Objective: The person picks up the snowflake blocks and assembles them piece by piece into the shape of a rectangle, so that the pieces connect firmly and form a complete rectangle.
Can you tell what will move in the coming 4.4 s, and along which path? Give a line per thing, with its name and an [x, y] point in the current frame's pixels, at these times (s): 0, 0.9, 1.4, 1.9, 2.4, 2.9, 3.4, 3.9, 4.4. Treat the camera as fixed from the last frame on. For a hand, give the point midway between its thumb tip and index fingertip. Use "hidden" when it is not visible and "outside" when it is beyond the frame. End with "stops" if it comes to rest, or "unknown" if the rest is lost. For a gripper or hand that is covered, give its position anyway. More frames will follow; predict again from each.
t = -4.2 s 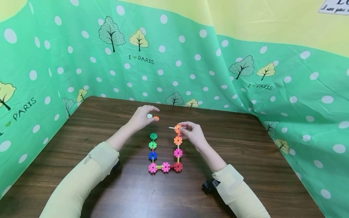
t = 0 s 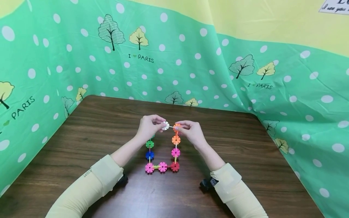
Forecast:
orange snowflake block: [156, 118] [156, 118] [156, 118] [156, 118] [156, 118] [153, 120] [148, 122] [149, 119] [150, 116]
left hand: [171, 124] [174, 126] [170, 115] [165, 111] [163, 118] [158, 120] [155, 123] [155, 117] [156, 115]

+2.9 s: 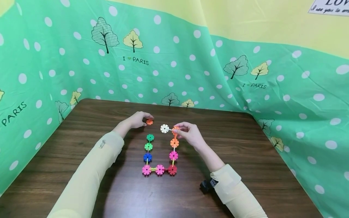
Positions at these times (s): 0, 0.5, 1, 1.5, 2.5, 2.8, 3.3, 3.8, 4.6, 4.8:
orange snowflake block: [149, 122] [144, 124] [145, 121] [146, 118] [158, 125] [159, 126] [161, 127] stops
left hand: [155, 122] [151, 125] [151, 119] [152, 117] [161, 126] [163, 127] [165, 127] [166, 128] stops

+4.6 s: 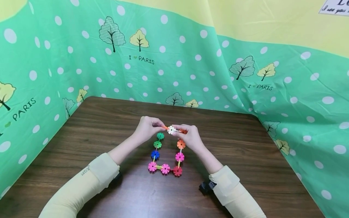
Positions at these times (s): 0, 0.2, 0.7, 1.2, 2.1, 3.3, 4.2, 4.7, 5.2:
multicolored snowflake block frame: [168, 153] [169, 153] [168, 153] [168, 153] [169, 151] [168, 148] [170, 148] [172, 145] [175, 137]
white snowflake block: [171, 130] [172, 130] [171, 129] [172, 129] [174, 128] [174, 129] [175, 130] [178, 128] [185, 123]
orange snowflake block: [166, 128] [166, 128] [166, 127] [166, 127] [168, 126] [168, 127] [169, 129] [173, 126] [180, 120]
left hand: [170, 129] [171, 129] [171, 128] [167, 133] [166, 134] [167, 128] [169, 125] [167, 128] [161, 144]
right hand: [178, 130] [177, 130] [177, 131] [178, 129] [178, 129] [179, 127] [177, 128] [181, 126] [189, 121]

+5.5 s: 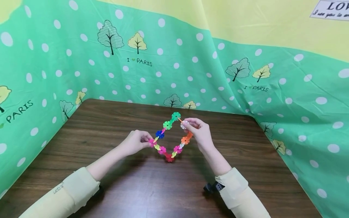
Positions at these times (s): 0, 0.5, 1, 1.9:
white snowflake block: [184, 125] [185, 132] [183, 140] [185, 138]
orange snowflake block: [181, 121] [184, 126] [184, 133] [185, 132]
left hand: [157, 144] [153, 133] [156, 124] [161, 127]
right hand: [189, 122] [191, 129] stops

